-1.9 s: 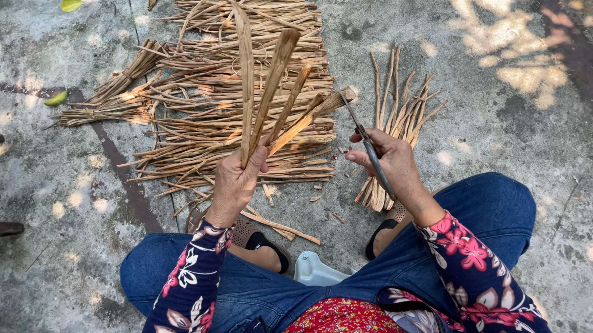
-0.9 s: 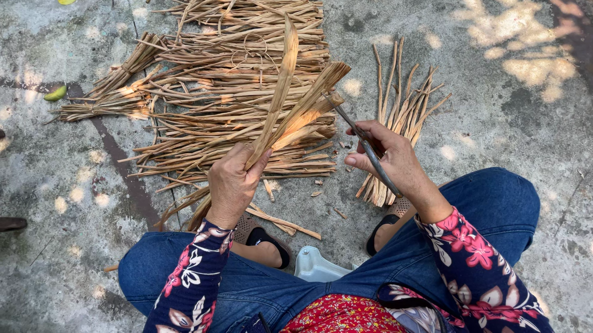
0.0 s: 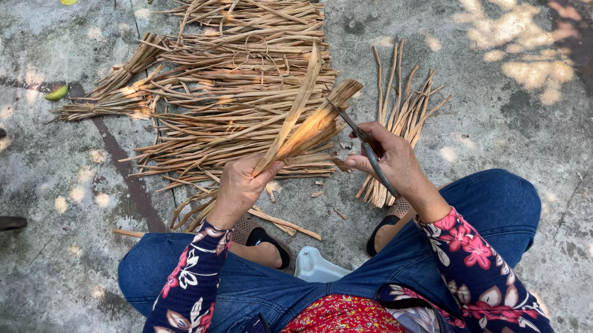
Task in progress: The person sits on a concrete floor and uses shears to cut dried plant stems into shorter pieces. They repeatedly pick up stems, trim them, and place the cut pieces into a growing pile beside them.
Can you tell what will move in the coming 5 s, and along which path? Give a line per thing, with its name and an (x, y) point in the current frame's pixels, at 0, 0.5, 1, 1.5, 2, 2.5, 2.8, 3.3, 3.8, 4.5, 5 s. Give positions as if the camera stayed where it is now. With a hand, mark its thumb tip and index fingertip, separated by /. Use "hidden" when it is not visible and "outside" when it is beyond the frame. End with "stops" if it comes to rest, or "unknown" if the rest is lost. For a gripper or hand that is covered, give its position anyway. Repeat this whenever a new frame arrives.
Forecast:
metal shears: (365, 146) (363, 146) (370, 134) (374, 139) (372, 140) (382, 139) (375, 145) (396, 115) (372, 122) (360, 152) (356, 148)
bunch of dried plant stems: (278, 148) (269, 148) (259, 144) (266, 163) (265, 164) (260, 174) (267, 182) (261, 160) (271, 158) (240, 147) (245, 153)
left hand: (280, 164)/(274, 165) (274, 162)/(277, 164) (266, 156)/(267, 148) (277, 171)/(267, 162) (277, 172)/(271, 160) (278, 180)/(275, 163) (283, 193)/(283, 176) (271, 179)/(275, 156) (284, 166)/(284, 178) (260, 159)/(260, 151) (267, 163)/(265, 160)
right hand: (345, 164)/(355, 136) (344, 168)/(355, 136) (353, 158)/(360, 136) (358, 164)/(360, 132) (356, 164)/(361, 143) (367, 163)/(367, 130) (364, 174)/(362, 143) (381, 131)/(380, 117) (341, 161)/(351, 119) (341, 171)/(343, 137) (339, 172)/(342, 143)

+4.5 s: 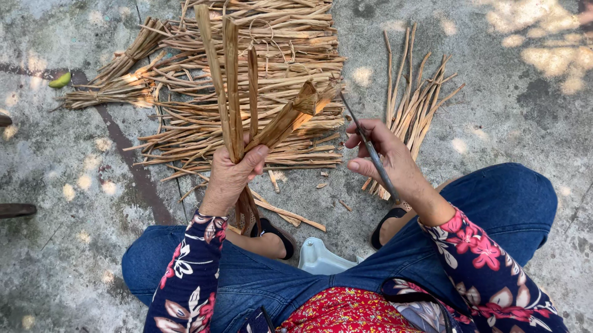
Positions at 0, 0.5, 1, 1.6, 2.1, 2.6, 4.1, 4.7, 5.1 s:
metal shears: (368, 145) (363, 141) (367, 161) (361, 147) (382, 114) (371, 111) (395, 97) (390, 117) (349, 133)
bunch of dried plant stems: (243, 139) (248, 145) (239, 142) (249, 146) (253, 147) (313, 156) (329, 136) (320, 139) (308, 138)
left hand: (263, 151)/(264, 143) (271, 156)/(269, 152) (263, 149)/(263, 142) (269, 159)/(267, 153) (277, 155)/(278, 155) (315, 173)/(316, 182) (335, 152)/(331, 132) (330, 157)/(329, 135) (326, 152)/(324, 132)
right hand: (347, 165)/(350, 129) (345, 166)/(349, 135) (347, 175)/(348, 150) (342, 167)/(349, 141) (356, 147)/(361, 123) (346, 145)/(354, 112) (367, 133)/(394, 92) (378, 133)/(375, 91) (363, 154)/(358, 112)

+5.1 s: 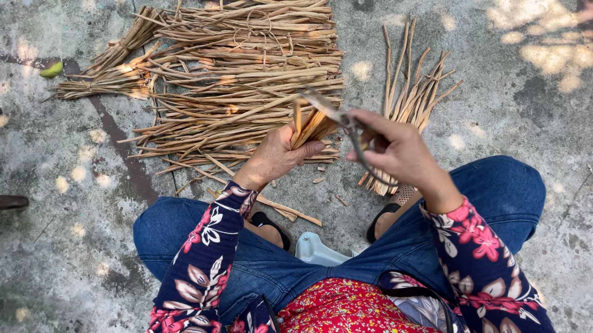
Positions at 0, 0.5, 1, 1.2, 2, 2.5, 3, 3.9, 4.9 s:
metal shears: (347, 128) (390, 89) (381, 98) (357, 124) (366, 101) (411, 87) (367, 127) (344, 141) (386, 117)
bunch of dried plant stems: (306, 132) (328, 145) (316, 134) (312, 133) (310, 151) (299, 129) (212, 93) (244, 117) (264, 119)
left hand: (324, 146)/(321, 126) (344, 164)/(333, 129) (335, 148)/(323, 127) (331, 148)/(319, 124) (341, 147)/(331, 131) (352, 138)/(363, 138) (185, 70)/(203, 65) (263, 110)/(274, 109) (280, 121)/(275, 108)
right hand: (361, 149)/(356, 107) (363, 118)/(383, 78) (359, 120)/(375, 84) (352, 136)/(357, 104) (338, 134)/(357, 96) (375, 105)/(394, 85) (348, 136)/(352, 124) (335, 162)/(339, 129) (363, 142)/(380, 102)

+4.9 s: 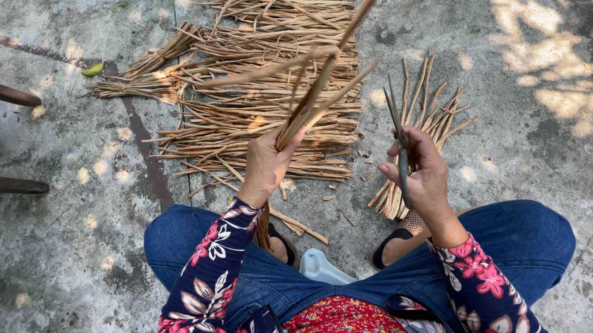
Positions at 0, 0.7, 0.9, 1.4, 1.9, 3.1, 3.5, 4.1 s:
metal shears: (403, 143) (460, 109) (451, 118) (461, 124) (369, 151) (404, 144) (392, 163) (373, 165)
bunch of dried plant stems: (287, 134) (334, 153) (326, 153) (295, 141) (317, 149) (297, 135) (293, 135) (299, 139)
left hand: (302, 138)/(298, 125) (335, 168)/(332, 142) (326, 159)/(327, 154) (294, 149)/(296, 146) (315, 158)/(313, 149) (275, 147)/(290, 121) (278, 144)/(289, 120) (287, 152)/(301, 123)
right hand: (379, 164)/(398, 129) (424, 122)/(439, 108) (425, 122)/(436, 116) (429, 135)/(443, 114) (358, 175)/(369, 145) (383, 164)/(391, 139) (368, 176)/(378, 141) (355, 181)/(361, 154)

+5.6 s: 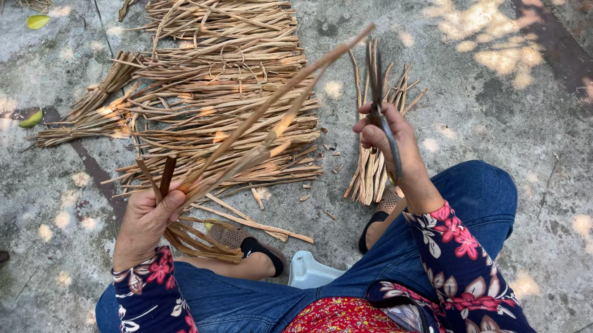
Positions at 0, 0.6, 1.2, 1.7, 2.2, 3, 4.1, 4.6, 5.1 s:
metal shears: (379, 116) (378, 109) (285, 170) (310, 154) (357, 126) (583, 152) hidden hidden hidden
bunch of dried plant stems: (190, 190) (186, 172) (232, 166) (287, 154) (337, 151) (352, 110) hidden hidden hidden
bunch of dried plant stems: hidden hidden hidden hidden hidden hidden (247, 230) (249, 231) (266, 190)
left hand: (179, 196)/(187, 182) (198, 176)/(203, 166) (193, 119)/(218, 119) (238, 108)/(250, 108) (352, 209)/(352, 198) (366, 132)/(362, 127) (296, 224)/(300, 217) (275, 227)/(274, 221) (290, 182)/(292, 170)
right hand: (364, 126)/(365, 108) (364, 123)/(360, 112) (281, 197)/(278, 148) (292, 165)/(287, 154) (338, 131)/(334, 122) (586, 150)/(568, 136) unknown

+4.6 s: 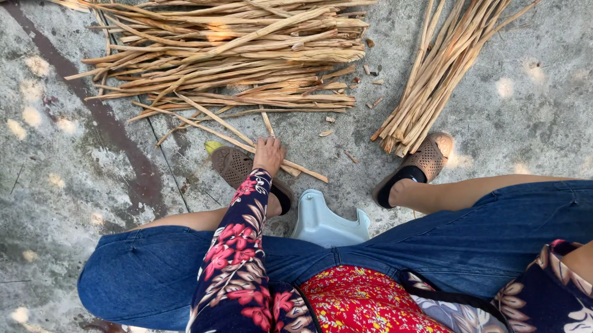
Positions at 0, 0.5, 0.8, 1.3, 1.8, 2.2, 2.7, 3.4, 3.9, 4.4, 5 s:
metal shears: hidden hidden outside outside (541, 9) (471, 46) (493, 22) outside (551, 87) (453, 85) (439, 88)
bunch of dried plant stems: (255, 151) (281, 111) (273, 116) (269, 36) (242, 15) (291, 13) (393, 67) (342, 74) (296, 50) (276, 61) (274, 79)
left hand: (284, 148)/(284, 141) (312, 102)/(317, 86) (301, 104)/(304, 97) (276, 43)/(276, 27) (259, 38)/(274, 22) (316, 32)/(317, 18) (383, 89)/(378, 60) (345, 92)/(346, 74) (304, 60)/(306, 38) (288, 76)/(289, 43) (287, 92)/(292, 58)

